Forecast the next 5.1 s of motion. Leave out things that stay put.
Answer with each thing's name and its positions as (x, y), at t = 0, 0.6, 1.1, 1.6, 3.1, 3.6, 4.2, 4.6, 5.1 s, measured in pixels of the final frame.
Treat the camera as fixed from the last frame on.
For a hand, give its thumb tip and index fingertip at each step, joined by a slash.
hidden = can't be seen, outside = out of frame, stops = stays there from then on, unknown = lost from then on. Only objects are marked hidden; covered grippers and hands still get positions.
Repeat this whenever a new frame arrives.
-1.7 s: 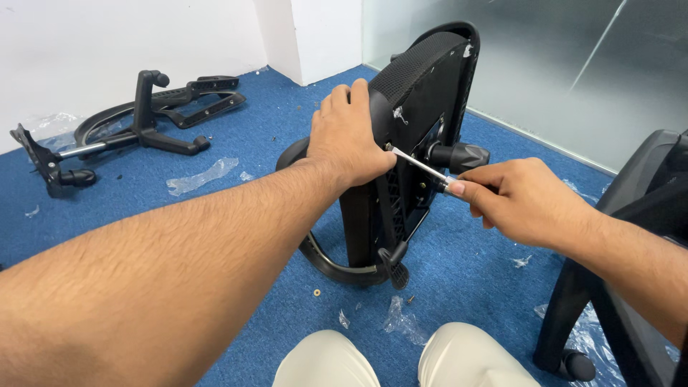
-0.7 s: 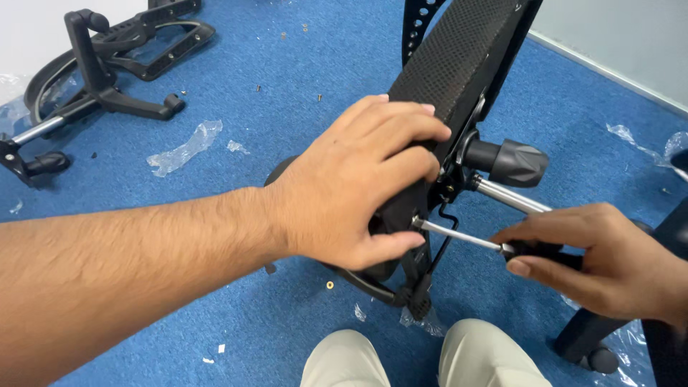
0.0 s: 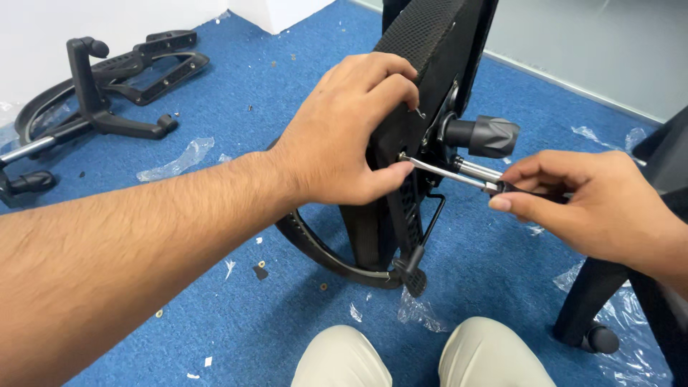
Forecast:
black-handled screwdriver: (493, 188) (493, 169) (506, 170) (499, 178) (491, 180) (489, 180) (486, 177) (499, 168) (499, 163)
black office chair seat with armrests: (414, 134) (406, 160) (405, 156) (406, 150) (407, 157) (406, 153) stops
left hand: (401, 163)/(405, 108) (407, 134)/(410, 34) (434, 171)/(340, 153) (409, 163)/(357, 139) (291, 63)/(353, 87) (349, 36)/(336, 66) (349, 32)/(337, 67) (350, 32)/(332, 72) (350, 28)/(331, 72)
right hand: (499, 207)/(510, 189) (489, 185)/(499, 171) (498, 185)/(513, 176) (497, 192)/(504, 178) (490, 204)/(504, 179) (494, 207)/(506, 182) (487, 197)/(497, 183) (505, 187)/(517, 162) (511, 181)/(514, 173)

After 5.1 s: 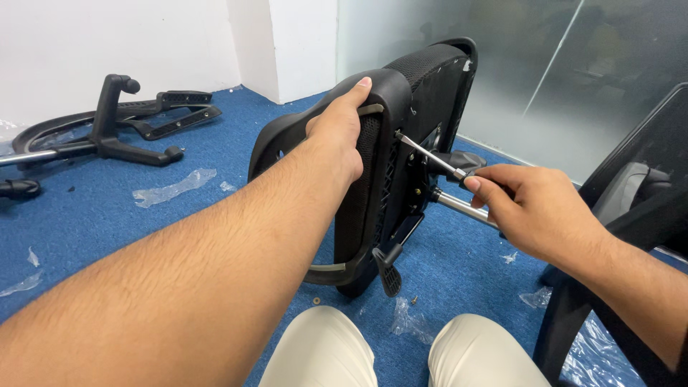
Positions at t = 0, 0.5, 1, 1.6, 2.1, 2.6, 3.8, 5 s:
right hand: (471, 186)/(474, 187) (456, 194)/(481, 184) (461, 194)/(486, 189) (459, 172)/(476, 206) (458, 177)/(467, 209) (458, 178)/(468, 202) (463, 174)/(475, 197) (461, 170)/(472, 208)

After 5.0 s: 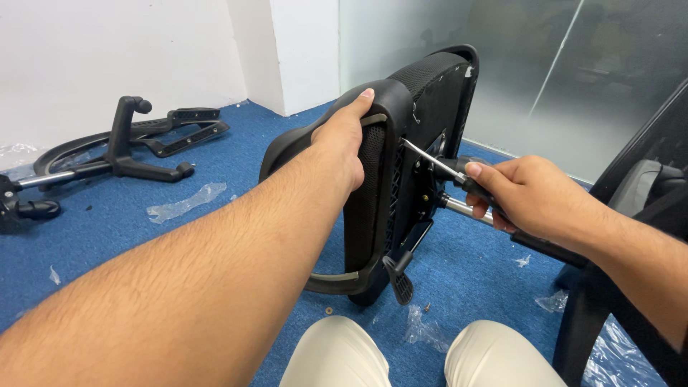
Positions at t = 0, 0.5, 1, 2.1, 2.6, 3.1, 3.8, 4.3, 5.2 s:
left hand: (370, 87)/(353, 122) (370, 88)/(355, 122) (368, 87)/(352, 123) (371, 87)/(353, 120) (371, 89)/(349, 122) (367, 95)/(349, 132) (408, 166)/(344, 154) (404, 171)/(347, 156) (401, 181)/(349, 157)
right hand: (466, 173)/(478, 209) (461, 169)/(471, 214) (494, 185)/(488, 192) (500, 171)/(490, 181) (485, 190)/(477, 191) (486, 194)/(479, 188) (485, 201)/(482, 178) (477, 201)/(481, 184) (490, 192)/(496, 186)

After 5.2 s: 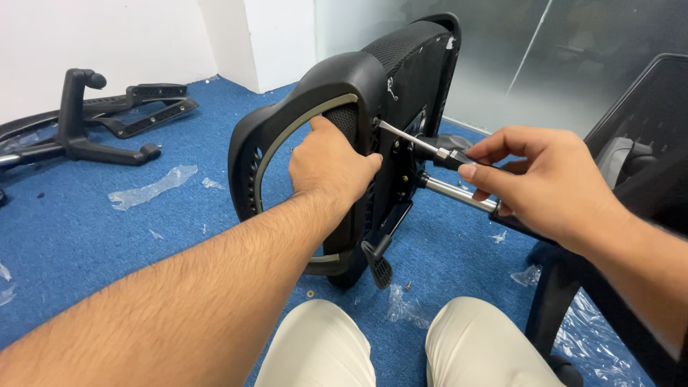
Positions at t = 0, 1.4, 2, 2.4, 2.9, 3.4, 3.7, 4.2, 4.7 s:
black-handled screwdriver: (449, 157) (443, 162) (442, 166) (442, 158) (441, 167) (440, 169) (441, 164) (437, 167) (438, 168)
right hand: (467, 172)/(473, 164) (445, 187)/(453, 175) (468, 162)/(453, 176) (460, 175)/(471, 174) (446, 177)/(449, 172) (454, 162)/(452, 182) (442, 180)/(454, 162) (439, 172)/(434, 166) (446, 167)/(434, 165)

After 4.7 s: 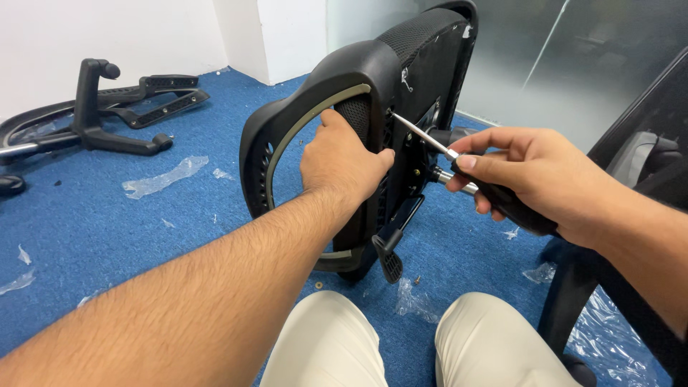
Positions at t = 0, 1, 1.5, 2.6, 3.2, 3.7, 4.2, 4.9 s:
black-handled screwdriver: (456, 159) (452, 161) (450, 161) (468, 145) (469, 142) (470, 139) (472, 140) (463, 155)
left hand: (389, 157)/(332, 125) (389, 154)/(329, 128) (417, 123)/(399, 136) (351, 95)/(341, 109) (400, 135)/(330, 124) (403, 120)/(330, 127) (396, 135)/(342, 129) (394, 139)/(343, 131)
right hand: (465, 157)/(451, 155) (444, 181)/(452, 156) (435, 178)/(447, 156) (492, 174)/(488, 154) (490, 180)/(498, 149) (490, 171)/(494, 142) (499, 166)/(497, 145) (485, 161)/(478, 155)

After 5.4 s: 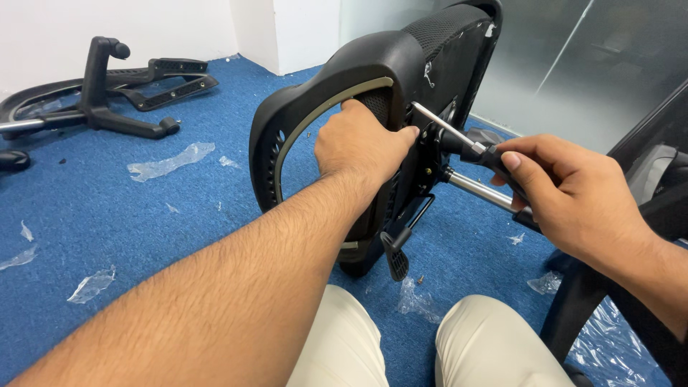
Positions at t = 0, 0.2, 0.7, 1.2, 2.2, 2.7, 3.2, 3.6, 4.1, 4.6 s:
left hand: (412, 134)/(357, 122) (412, 134)/(356, 122) (414, 134)/(355, 120) (413, 138)/(357, 124) (412, 142)/(354, 124) (410, 141)/(354, 121) (403, 146)/(352, 119) (406, 146)/(346, 115) (415, 127)/(360, 126) (410, 131)/(355, 124)
right hand: (510, 161)/(501, 157) (514, 165)/(503, 160) (496, 181)/(505, 141) (517, 157)/(506, 177) (505, 170)/(512, 149) (512, 147)/(505, 171) (504, 160)/(491, 159) (496, 177)/(494, 158) (504, 161)/(506, 137) (519, 140)/(498, 156)

